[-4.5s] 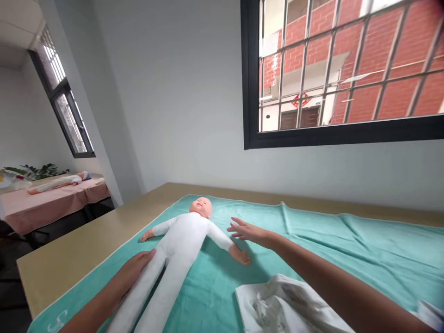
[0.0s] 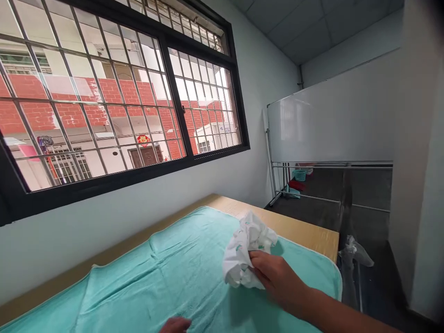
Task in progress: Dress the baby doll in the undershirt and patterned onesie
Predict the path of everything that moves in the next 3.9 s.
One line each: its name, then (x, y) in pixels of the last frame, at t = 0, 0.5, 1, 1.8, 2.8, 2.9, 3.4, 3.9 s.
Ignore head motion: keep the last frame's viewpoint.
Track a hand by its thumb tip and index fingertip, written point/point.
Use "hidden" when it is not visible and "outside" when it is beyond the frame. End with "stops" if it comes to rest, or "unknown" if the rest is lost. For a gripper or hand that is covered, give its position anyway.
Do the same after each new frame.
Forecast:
white baby undershirt: (239, 268) (239, 256) (239, 256) (225, 249) outside outside outside outside
white onesie with teal pattern: (253, 236) (245, 202) (213, 234) (191, 254) (215, 237) (221, 236) (187, 264) (187, 264)
right hand: (253, 270)/(250, 279) (250, 178)/(251, 181) (221, 208)/(225, 211) (203, 199)/(205, 203) (204, 251)/(200, 242) (214, 241)/(211, 240) (181, 296)/(175, 279) (68, 272)/(82, 277)

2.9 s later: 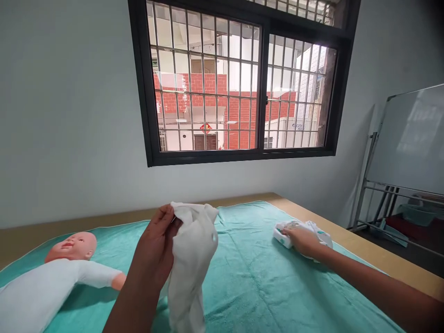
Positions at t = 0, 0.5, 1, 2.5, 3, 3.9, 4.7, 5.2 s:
white baby undershirt: (192, 259) (190, 220) (202, 233) (215, 274) (185, 301) (174, 301) (198, 285) (206, 272)
white onesie with teal pattern: (305, 237) (320, 246) stops
left hand: (177, 207)/(177, 213) (180, 204)/(180, 208) (183, 214)/(180, 221) (150, 231)/(150, 233) (103, 233)/(117, 233) (146, 261)/(145, 260) unknown
right hand: (288, 238)/(283, 236) (274, 266)/(262, 250) (217, 207)/(220, 214) (244, 197)/(245, 199) (235, 279)/(229, 278) (254, 312)/(205, 295) (236, 242)/(232, 236) (229, 212)/(236, 219)

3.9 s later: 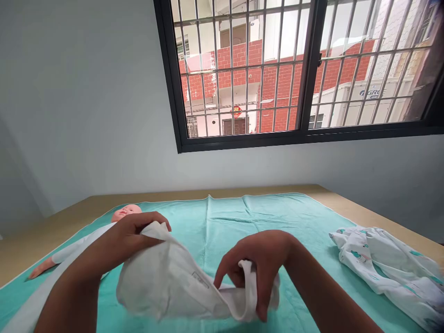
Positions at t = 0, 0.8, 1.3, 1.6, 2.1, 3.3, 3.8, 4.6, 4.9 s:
white baby undershirt: (187, 282) (214, 272) (224, 260) (223, 249) (228, 246) (226, 251) (226, 259) (225, 259) (225, 254)
right hand: (272, 323)/(219, 285) (258, 238)/(255, 231) (254, 204)/(262, 212) (250, 222)/(252, 219) (243, 255)/(237, 244) (289, 263)/(287, 269) (273, 258)/(273, 268) (231, 231)/(230, 231) (231, 232)/(229, 220)

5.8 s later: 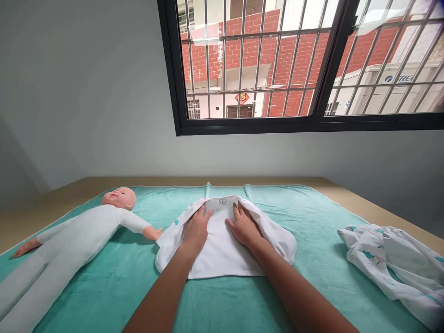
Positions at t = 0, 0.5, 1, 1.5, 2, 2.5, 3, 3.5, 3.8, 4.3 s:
left hand: (201, 222)/(211, 209) (212, 220)/(210, 211) (213, 221)/(212, 215) (220, 224)/(219, 215) (218, 221)/(217, 212) (218, 213)/(214, 207) stops

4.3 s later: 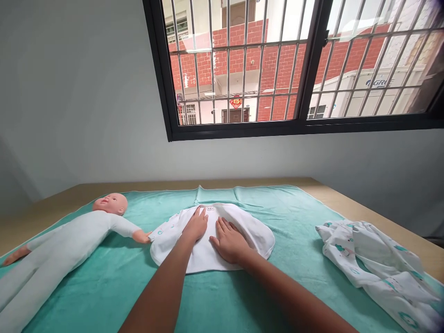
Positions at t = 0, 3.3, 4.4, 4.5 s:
baby doll with white cloth body: (75, 239) (248, 214) (218, 216) (218, 216)
white baby undershirt: (210, 240) (199, 244) (249, 235) (245, 231)
right hand: (210, 235)/(216, 220) (271, 196)/(264, 189) unknown

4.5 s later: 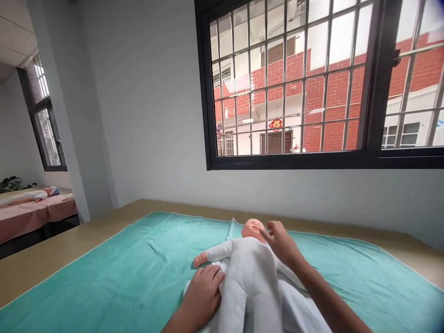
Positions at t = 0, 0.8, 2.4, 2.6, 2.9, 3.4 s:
baby doll with white cloth body: (251, 265) (250, 273) (247, 272) (249, 270) (252, 278) (255, 282)
white baby undershirt: (288, 301) (217, 282) (220, 272) (217, 273) (214, 275) (209, 280)
left hand: (218, 286)/(226, 276) (205, 260)/(208, 269) (217, 254)/(218, 251) (211, 249)/(214, 251) unknown
right hand: (261, 229)/(263, 229) (221, 238)/(225, 229) (223, 246)/(226, 239) (225, 247)/(229, 241) (232, 250)/(233, 249) (241, 254)/(239, 250)

